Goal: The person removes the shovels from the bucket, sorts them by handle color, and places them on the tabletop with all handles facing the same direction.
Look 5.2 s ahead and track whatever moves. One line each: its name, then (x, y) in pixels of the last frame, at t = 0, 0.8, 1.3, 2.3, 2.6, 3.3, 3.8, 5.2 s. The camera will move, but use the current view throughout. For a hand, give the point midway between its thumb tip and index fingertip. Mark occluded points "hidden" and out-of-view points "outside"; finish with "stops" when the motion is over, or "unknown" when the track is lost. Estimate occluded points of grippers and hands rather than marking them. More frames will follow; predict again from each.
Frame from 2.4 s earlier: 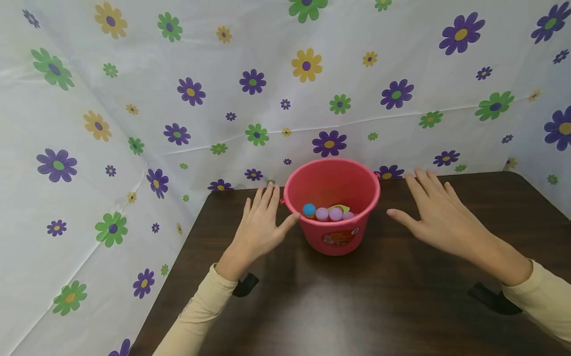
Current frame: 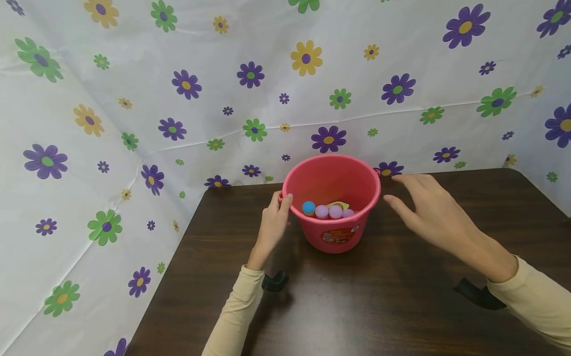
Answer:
right hand: (393, 191) (379, 190) (360, 187) (341, 193) (336, 196) (333, 198) (331, 201) (329, 203)

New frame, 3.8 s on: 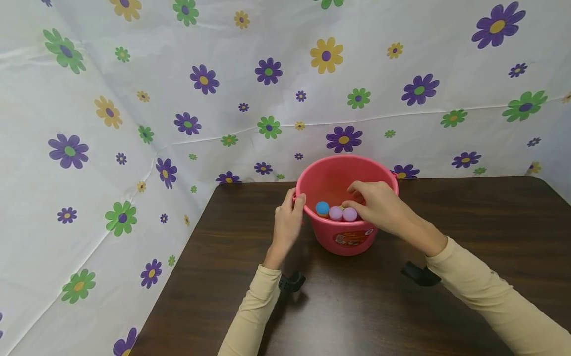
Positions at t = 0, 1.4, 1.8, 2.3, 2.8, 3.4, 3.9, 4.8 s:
right hand: (347, 202) (344, 204) (343, 201) (344, 195) (344, 190) (344, 198) (341, 199) (341, 202)

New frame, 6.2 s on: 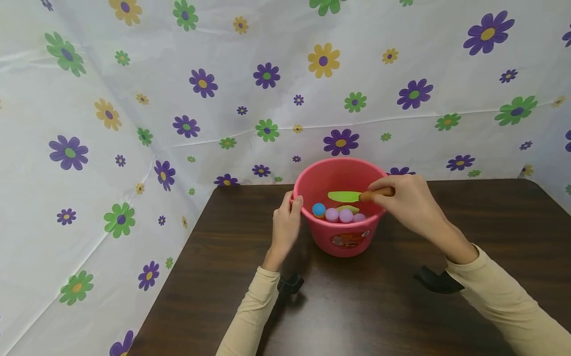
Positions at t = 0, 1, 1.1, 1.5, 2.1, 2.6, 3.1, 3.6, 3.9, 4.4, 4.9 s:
bright green shovel with wooden handle: (360, 197) (390, 177) (394, 177) (402, 177) (417, 176) (421, 181) (423, 186) (424, 192) (425, 197) (426, 201) (426, 205)
right hand: (371, 194) (408, 176) (412, 175) (423, 173) (437, 174) (442, 179) (443, 185) (442, 192) (442, 196) (442, 201) (441, 205)

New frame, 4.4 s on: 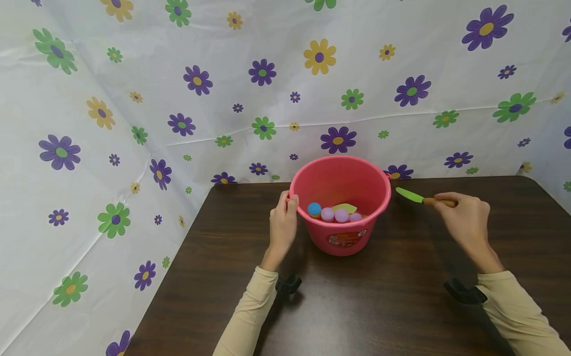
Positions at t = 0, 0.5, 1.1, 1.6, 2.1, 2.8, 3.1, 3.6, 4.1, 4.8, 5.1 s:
bright green shovel with wooden handle: (424, 200) (424, 203) (421, 207) (413, 211) (409, 211) (402, 209) (402, 205) (402, 202) (402, 201) (397, 201) (397, 201)
right hand: (439, 200) (438, 203) (431, 209) (427, 213) (417, 217) (414, 214) (415, 214) (412, 213) (408, 216) (407, 221) (407, 221)

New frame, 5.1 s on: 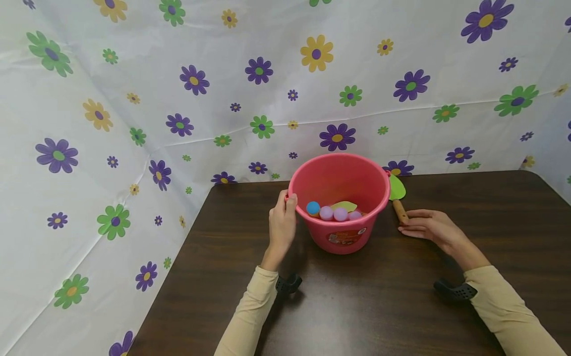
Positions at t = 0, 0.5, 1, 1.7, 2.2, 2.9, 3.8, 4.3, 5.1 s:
right hand: (408, 218) (417, 211) (426, 204) (427, 185) (419, 174) (385, 177) (342, 188) (336, 195) (337, 200)

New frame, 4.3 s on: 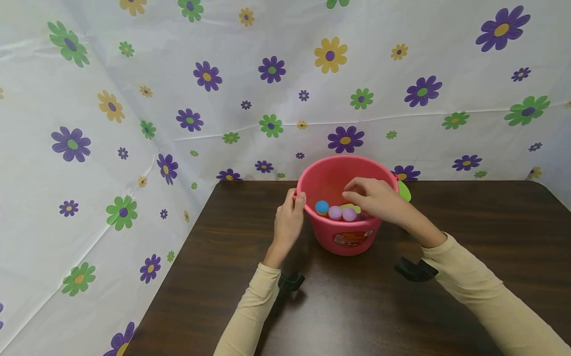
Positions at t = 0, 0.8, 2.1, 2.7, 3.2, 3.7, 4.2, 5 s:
pale yellow-green shovel with brown handle: (351, 208) (351, 208) hidden hidden (346, 205) (345, 206) (344, 205) (340, 203)

